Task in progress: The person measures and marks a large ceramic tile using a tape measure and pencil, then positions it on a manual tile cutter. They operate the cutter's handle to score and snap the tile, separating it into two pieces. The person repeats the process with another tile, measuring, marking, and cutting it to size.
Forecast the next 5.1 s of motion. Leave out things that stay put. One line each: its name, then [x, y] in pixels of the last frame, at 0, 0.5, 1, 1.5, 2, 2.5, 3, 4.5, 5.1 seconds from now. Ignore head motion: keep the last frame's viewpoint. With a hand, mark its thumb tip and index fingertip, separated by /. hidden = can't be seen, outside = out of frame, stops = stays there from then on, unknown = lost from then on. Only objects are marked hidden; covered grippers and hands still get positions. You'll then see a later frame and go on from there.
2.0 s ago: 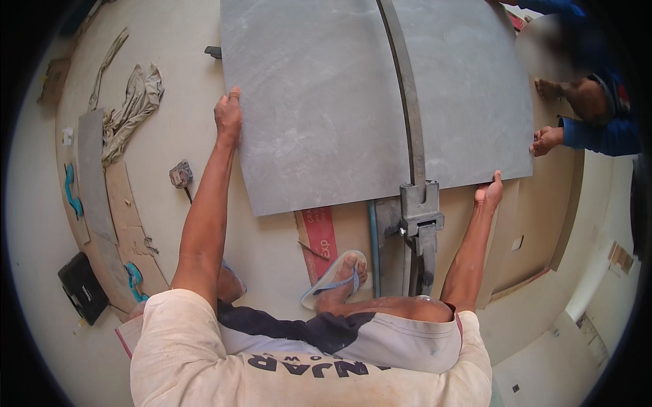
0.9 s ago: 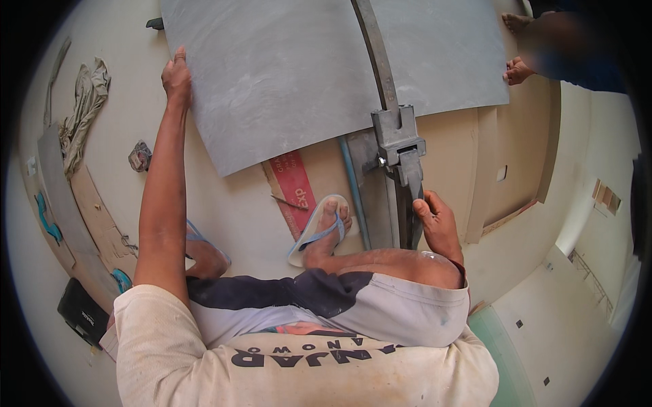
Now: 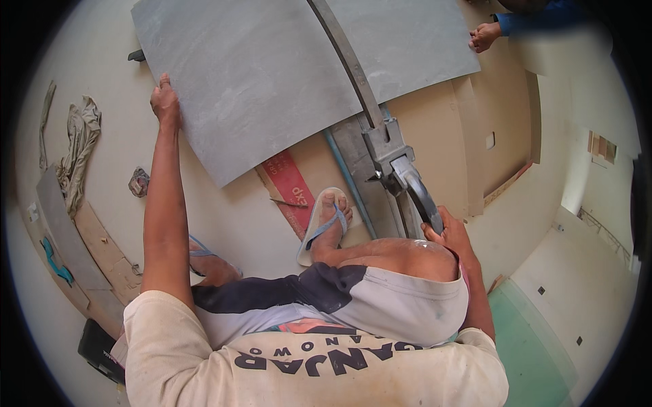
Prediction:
large grey ceramic tile: [301, 59] [305, 57] [307, 58] [300, 62] [301, 64] [303, 64] [305, 38] [303, 38] [302, 32]
tile cutter sliding lever with teal grip: [412, 185] [417, 236] [409, 216] stops
right hand: [425, 226]/[433, 218] [427, 260]/[424, 263] [427, 98]/[418, 101] [415, 82]/[408, 83] [417, 82]/[411, 83] [417, 83]/[410, 86] [418, 84]/[411, 86] [418, 85]/[411, 86] [423, 87]/[414, 88]

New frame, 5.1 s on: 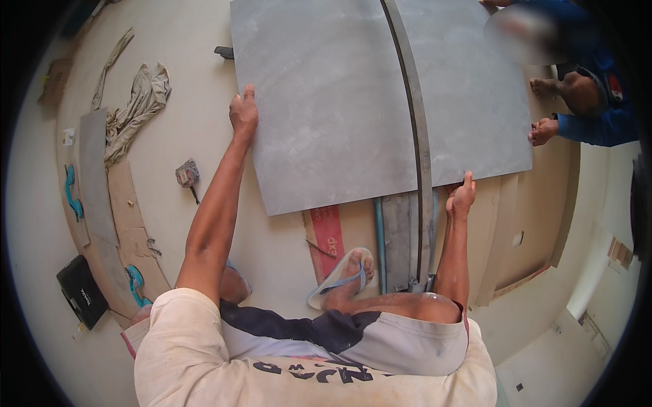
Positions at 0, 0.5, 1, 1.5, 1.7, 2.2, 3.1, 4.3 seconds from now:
large grey ceramic tile: [379, 90] [375, 87] [376, 88] [375, 92] [377, 93] [374, 93] [377, 113] [379, 104]
left hand: [250, 84]/[244, 98] [246, 86]/[247, 100] [245, 89]/[250, 100] [242, 90]/[250, 95] [243, 89]/[252, 93] [239, 92]/[248, 95] [240, 85]/[249, 89] [240, 83]/[249, 93]

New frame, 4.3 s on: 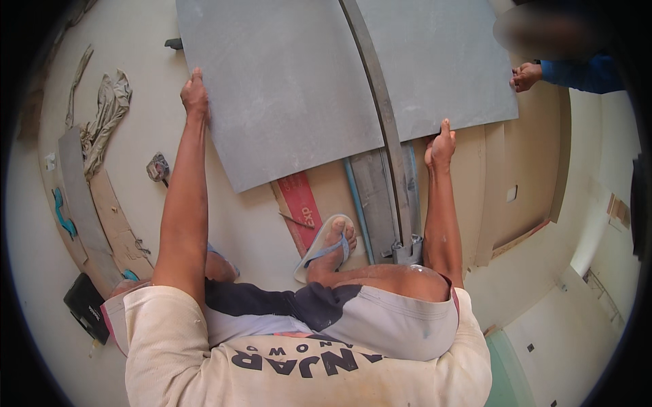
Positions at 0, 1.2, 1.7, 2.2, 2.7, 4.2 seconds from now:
large grey ceramic tile: [344, 66] [345, 49] [344, 48] [316, 67] stops
tile cutter sliding lever with teal grip: [409, 254] [409, 254] [409, 254] [410, 251] [412, 249] [424, 171]
left hand: [196, 69]/[208, 77] [201, 67]/[206, 86] [201, 66]/[200, 80] [263, 63]/[251, 58] [370, 237]/[370, 209] [377, 160]/[358, 159]
right hand: [446, 119]/[439, 121] [446, 120]/[439, 120] [462, 163]/[459, 160] [424, 295]/[424, 289] [410, 295]/[415, 288] [419, 225]/[428, 215]

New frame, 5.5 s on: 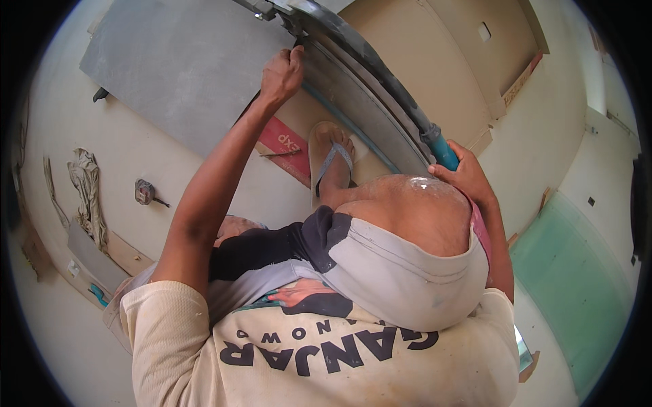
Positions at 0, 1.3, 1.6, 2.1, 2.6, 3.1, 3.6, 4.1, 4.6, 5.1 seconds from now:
tile cutter sliding lever with teal grip: [372, 63] [315, 5] outside outside outside outside outside outside outside outside
left hand: [299, 47]/[294, 58] [251, 14]/[250, 24] outside outside outside outside outside outside outside outside
right hand: [431, 169]/[437, 153] [401, 114]/[409, 108] [338, 40]/[351, 41] outside outside outside outside outside outside outside

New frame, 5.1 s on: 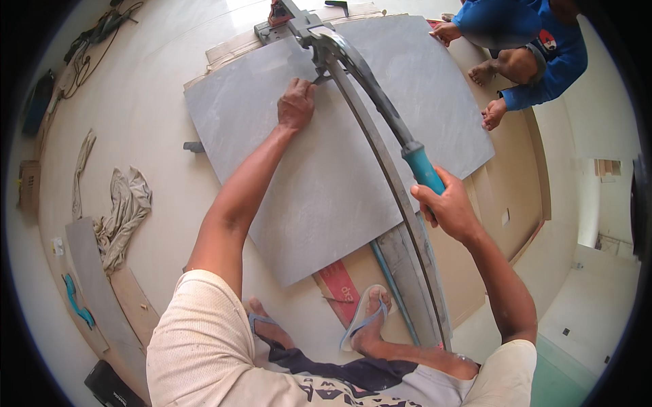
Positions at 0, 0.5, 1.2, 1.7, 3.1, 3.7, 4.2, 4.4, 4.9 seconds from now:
large grey ceramic tile: [336, 132] [336, 132] [336, 132] [336, 132] [339, 143] [340, 140] [339, 141] [339, 142] [312, 146]
tile cutter sliding lever with teal grip: [372, 90] [421, 218] [429, 255] [426, 245] [349, 19] [353, 27] [352, 35] [349, 37] [345, 35]
left hand: [313, 86]/[310, 86] [370, 203]/[365, 201] [387, 247]/[383, 242] [388, 248]/[384, 245] [291, 54]/[282, 47] [290, 54]/[281, 50] [287, 54]/[280, 48] [286, 54]/[279, 49] [272, 69]/[265, 59]
right hand: [414, 189]/[422, 190] [446, 312]/[452, 307] [449, 330]/[451, 330] [449, 328]/[449, 326] [382, 35]/[389, 62] [387, 51]/[392, 75] [382, 66]/[385, 88] [380, 71]/[385, 92] [379, 76]/[383, 94]

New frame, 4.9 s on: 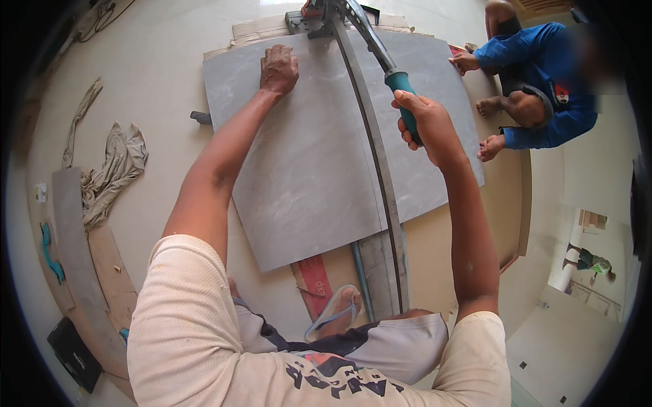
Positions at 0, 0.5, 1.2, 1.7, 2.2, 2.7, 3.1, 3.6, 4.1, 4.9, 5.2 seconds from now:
large grey ceramic tile: [311, 140] [292, 143] [298, 138] [297, 141] [297, 143] [295, 140] [298, 141] [293, 145] [281, 148] [260, 165] [211, 197]
tile cutter sliding lever with teal grip: [375, 47] [375, 39] [415, 157] [417, 198] [415, 205] [420, 213] [420, 257] [408, 270] stops
left hand: [294, 60]/[289, 48] [226, 124]/[210, 122] [219, 122]/[227, 131] [220, 124]/[228, 131] [228, 129]/[231, 138] [225, 131]/[233, 142] [222, 129]/[230, 144] [217, 130]/[224, 143] [205, 132]/[209, 145] [184, 144]/[194, 154] [135, 190]/[149, 197]
right hand: [399, 94]/[397, 111] [412, 83]/[408, 104] [467, 243]/[451, 247] [447, 292]/[443, 297] [443, 276]/[460, 259] [432, 276]/[441, 267] [426, 323]/[435, 316] [421, 310]/[434, 296] [351, 255]/[369, 232] [346, 195]/[346, 200] [304, 197]/[306, 202]

